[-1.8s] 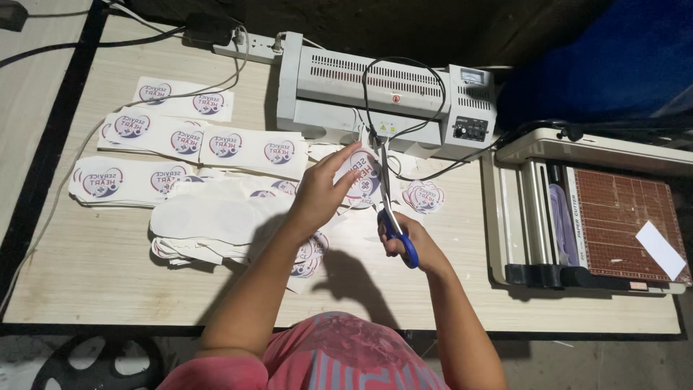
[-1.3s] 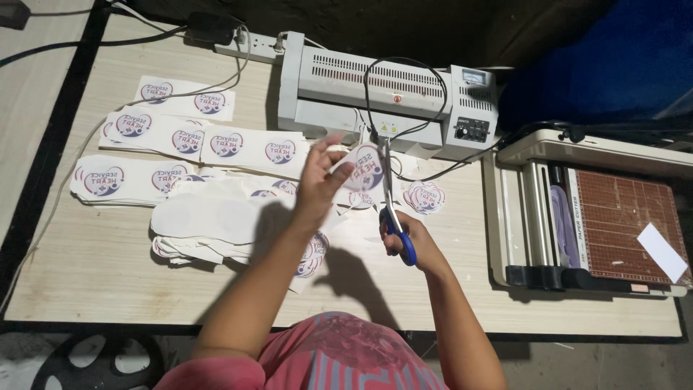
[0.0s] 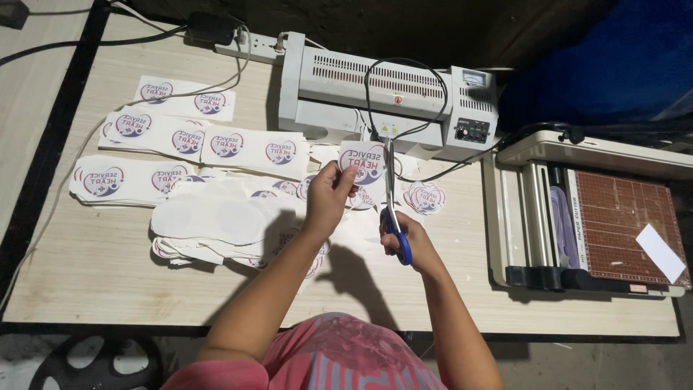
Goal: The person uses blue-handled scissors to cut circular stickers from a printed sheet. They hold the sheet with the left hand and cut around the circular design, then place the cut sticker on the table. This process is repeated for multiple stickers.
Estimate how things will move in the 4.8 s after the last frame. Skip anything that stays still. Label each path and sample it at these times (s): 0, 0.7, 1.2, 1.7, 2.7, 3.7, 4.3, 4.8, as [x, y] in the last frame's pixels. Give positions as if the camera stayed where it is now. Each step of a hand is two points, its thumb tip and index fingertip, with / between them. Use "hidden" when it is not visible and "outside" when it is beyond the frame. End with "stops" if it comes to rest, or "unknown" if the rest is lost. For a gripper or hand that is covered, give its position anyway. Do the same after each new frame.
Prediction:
blue-handled scissors: [392, 212] [392, 213] [386, 217] [385, 219] [379, 220] [389, 218] stops
round Heart Service sticker: [362, 164] [362, 164] [353, 160] [356, 172] [362, 186] stops
left hand: [355, 169]/[354, 180] [350, 163]/[344, 176] [340, 155]/[343, 160] [349, 161]/[347, 158] [356, 172]/[358, 170] [355, 175]/[352, 164] [363, 177]/[359, 165] [361, 176]/[360, 164]
right hand: [378, 238]/[383, 231] [383, 241]/[385, 232] [375, 250]/[381, 235] [385, 254]/[379, 238] [380, 253]/[372, 244] [385, 252]/[383, 237] stops

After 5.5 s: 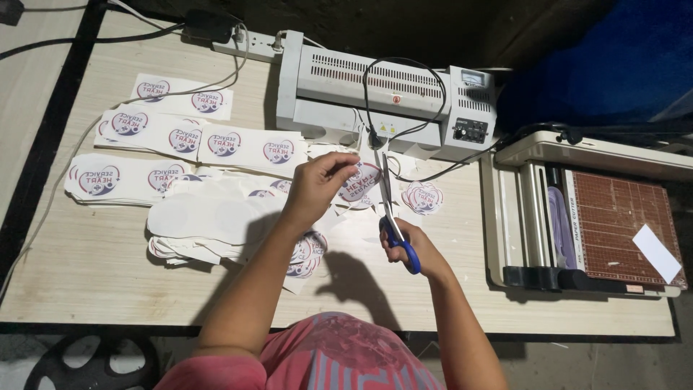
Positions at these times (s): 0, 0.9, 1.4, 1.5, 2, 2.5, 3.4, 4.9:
blue-handled scissors: [390, 219] [388, 223] [383, 224] [383, 225] [429, 205] [464, 185] [455, 182] [381, 176]
round Heart Service sticker: [360, 182] [351, 183] [349, 182] [351, 178] [402, 197] [443, 185] [433, 180] [427, 192]
round Heart Service sticker: hidden hidden hidden hidden [321, 182] [321, 182] [321, 182] [335, 184]
left hand: [354, 171]/[357, 160] [351, 167]/[353, 154] [345, 165]/[348, 158] [341, 162]/[341, 158] [385, 202]/[379, 187] [439, 201]/[432, 179] [427, 208]/[432, 198] [338, 180]/[345, 176]
right hand: [390, 256]/[384, 239] [381, 256]/[386, 242] [380, 254]/[386, 248] [391, 251]/[381, 249] [407, 214]/[411, 213] [449, 193]/[456, 196] [447, 190]/[454, 185] [379, 191]/[381, 183]

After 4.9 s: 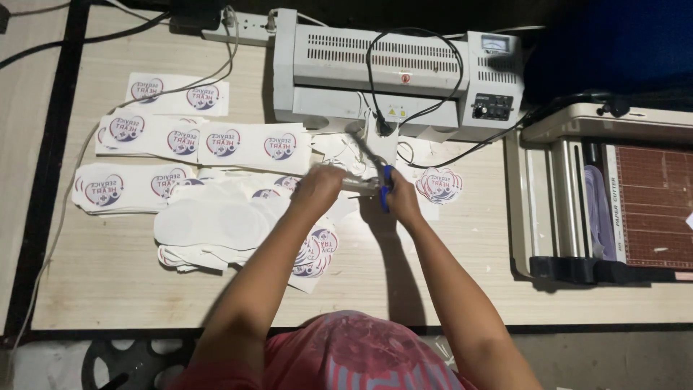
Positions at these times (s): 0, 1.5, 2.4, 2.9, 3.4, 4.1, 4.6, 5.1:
blue-handled scissors: [384, 170] [452, 194] [366, 229] [367, 227] [376, 224] [385, 222] stops
round Heart Service sticker: [336, 181] [336, 163] [344, 162] [344, 162] [347, 160] [355, 168] [358, 169] [357, 174]
printed sticker strip: [364, 186] [395, 138] [414, 116] [414, 115] [436, 127] [449, 170] [446, 178] [427, 168]
left hand: [335, 180]/[344, 174] [335, 167]/[338, 157] [339, 170]/[347, 156] [339, 171]/[347, 157] [342, 166]/[350, 154] [354, 170]/[361, 158] [357, 172]/[362, 159] [358, 177]/[362, 163]
right hand: [383, 187]/[385, 178] [416, 208]/[425, 200] [367, 280]/[347, 244] [358, 267]/[353, 245] [352, 256]/[363, 241] [368, 257]/[373, 240] [381, 256]/[380, 239] [388, 257]/[387, 242]

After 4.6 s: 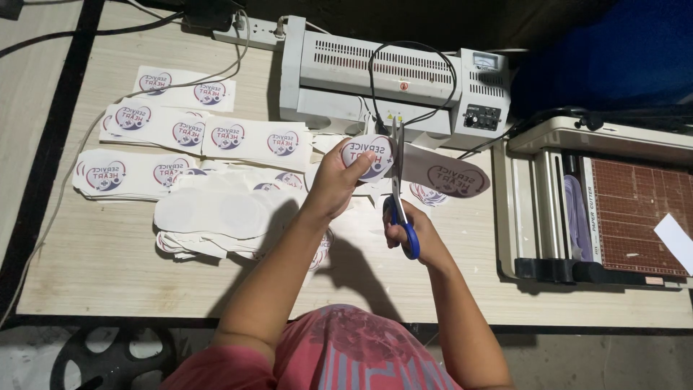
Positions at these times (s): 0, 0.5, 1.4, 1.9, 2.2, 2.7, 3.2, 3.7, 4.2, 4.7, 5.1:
blue-handled scissors: [397, 200] [397, 201] [435, 169] [389, 200] [389, 200] [389, 193] [391, 189] [432, 150] [413, 174] [396, 203] [396, 200]
round Heart Service sticker: [367, 158] [365, 165] [380, 171] [367, 146] [363, 143] [364, 139] [355, 137] [382, 169] [385, 155] [379, 154] [378, 146]
printed sticker strip: [445, 173] [426, 166] [420, 172] stops
left hand: [370, 154]/[374, 145] [369, 162]/[372, 151] [384, 176]/[382, 165] [368, 152]/[371, 141] [364, 150]/[370, 138] [367, 145]/[372, 133] [358, 143]/[359, 129] [381, 170]/[381, 161] [377, 164]/[377, 163] [374, 162]/[373, 161] [373, 156]/[373, 147]
right hand: [392, 231]/[388, 222] [397, 233]/[393, 226] [399, 182]/[409, 176] [390, 240]/[368, 209] [391, 244]/[366, 211] [388, 231]/[370, 210] [378, 218]/[378, 211] [402, 169]/[406, 160] [412, 195]/[394, 186] [404, 237]/[375, 217] [402, 237]/[376, 211]

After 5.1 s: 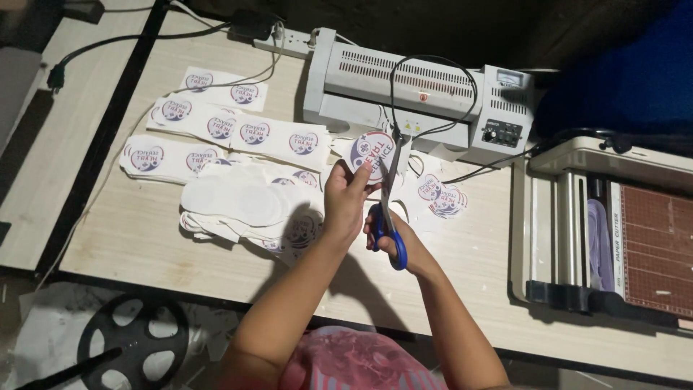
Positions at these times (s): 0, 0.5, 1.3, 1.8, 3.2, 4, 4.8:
blue-handled scissors: [386, 209] [387, 200] [394, 193] [390, 193] [407, 167] [365, 200] [376, 203]
round Heart Service sticker: [372, 155] [377, 148] [385, 149] [385, 154] [363, 180] [347, 160] [345, 155]
left hand: [366, 164]/[368, 156] [371, 157]/[373, 150] [381, 159]/[383, 155] [384, 162]/[384, 163] [361, 173]/[362, 170] [350, 153]/[351, 151] [347, 152]/[352, 149]
right hand: [384, 244]/[369, 219] [381, 234]/[369, 214] [393, 227]/[377, 211] [399, 221]/[366, 211] [378, 185]/[385, 177] [365, 233]/[352, 218] [367, 229]/[369, 222]

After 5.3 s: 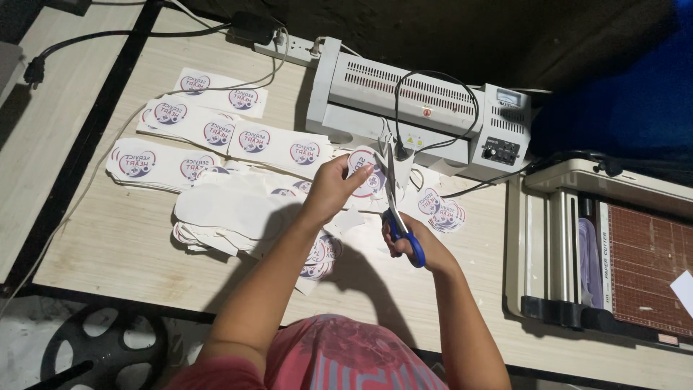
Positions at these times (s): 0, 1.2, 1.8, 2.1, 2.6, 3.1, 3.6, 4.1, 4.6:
blue-handled scissors: [394, 213] [398, 219] [399, 204] [432, 208] [478, 202] [470, 199] [467, 197] [468, 197] [452, 199]
round Heart Service sticker: [366, 173] [362, 183] [383, 215] [408, 217] [450, 200] [461, 203] [455, 207] [455, 207] hidden
printed sticker strip: [428, 202] [428, 202] [428, 202] [428, 202] hidden hidden hidden [432, 198] [370, 165]
left hand: [370, 168]/[374, 167] [369, 181]/[369, 183] [369, 214]/[374, 213] [400, 217]/[398, 208] [453, 211]/[455, 208] [453, 211]/[457, 201] [448, 205]/[451, 199] [429, 205]/[426, 194] [376, 186]/[372, 181]
right hand: [401, 248]/[385, 233] [394, 247]/[401, 241] [382, 217]/[388, 219] [413, 219]/[420, 217] [467, 210]/[473, 211] [469, 215]/[477, 203] [466, 213]/[474, 203] [467, 215]/[477, 203] [456, 219]/[467, 203]

